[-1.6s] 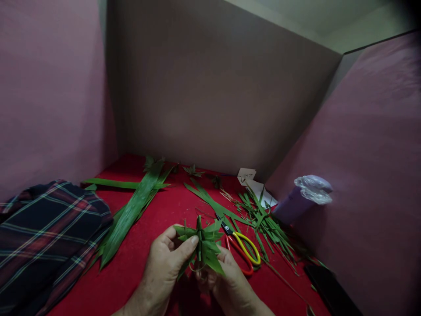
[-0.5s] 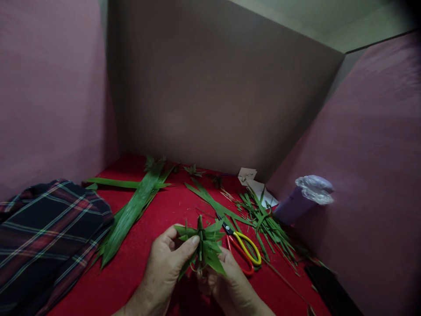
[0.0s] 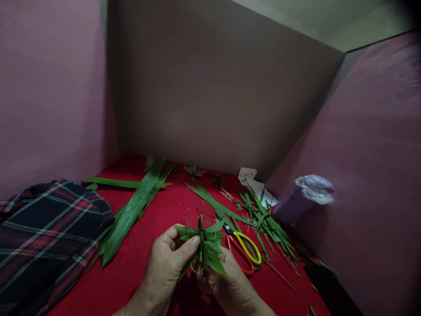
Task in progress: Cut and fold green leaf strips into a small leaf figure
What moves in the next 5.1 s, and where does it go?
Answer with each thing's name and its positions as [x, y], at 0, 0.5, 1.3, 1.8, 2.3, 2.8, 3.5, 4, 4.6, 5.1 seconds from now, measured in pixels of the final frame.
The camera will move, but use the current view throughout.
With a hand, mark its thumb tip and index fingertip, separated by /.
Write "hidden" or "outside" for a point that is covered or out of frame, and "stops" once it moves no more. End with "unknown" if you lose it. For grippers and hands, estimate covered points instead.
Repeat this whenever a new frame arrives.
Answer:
left hand: [203, 237]/[196, 237] [201, 237]/[196, 236] [200, 238]/[198, 234] [202, 240]/[199, 232] [204, 240]/[199, 229] [201, 240]/[194, 234] [197, 235]/[194, 232] [197, 234]/[195, 233] [200, 232]/[193, 227] [201, 235]/[196, 226]

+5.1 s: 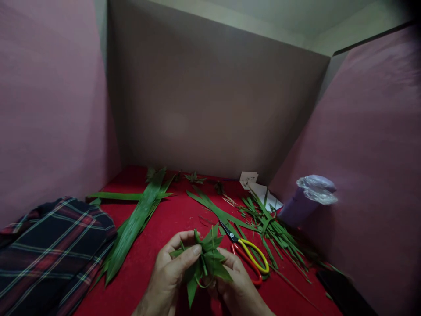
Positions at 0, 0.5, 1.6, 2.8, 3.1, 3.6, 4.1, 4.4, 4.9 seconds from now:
folded green leaf figure: [202, 257] [203, 255] [203, 252] [196, 244] [198, 244] [198, 245] [203, 251] stops
left hand: [203, 245]/[198, 236] [207, 252]/[201, 237] [209, 251]/[197, 232] [198, 246]/[200, 242] [201, 246]/[202, 238] [200, 246]/[195, 232] [204, 253]/[194, 236] stops
right hand: [209, 262]/[210, 265] [210, 264]/[206, 260] [209, 268]/[210, 264] [204, 274]/[208, 264] [211, 272]/[205, 269] [210, 274]/[203, 279] [204, 273]/[205, 271] [203, 276]/[204, 270] [204, 274]/[203, 275]

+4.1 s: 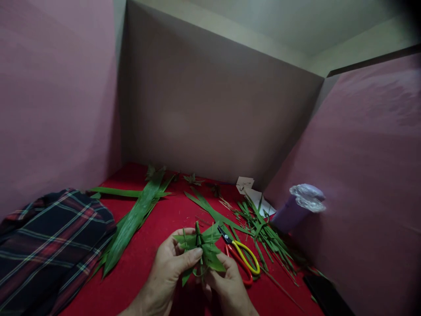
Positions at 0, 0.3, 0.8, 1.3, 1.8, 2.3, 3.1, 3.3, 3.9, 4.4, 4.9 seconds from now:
right hand: [201, 268]/[201, 267] [200, 270]/[200, 266] [200, 269]/[199, 271] [200, 272]/[198, 270] [200, 273]/[199, 276] [200, 274]/[199, 275] [198, 274]/[198, 278] [198, 275]/[198, 277] [201, 275]/[200, 270] stops

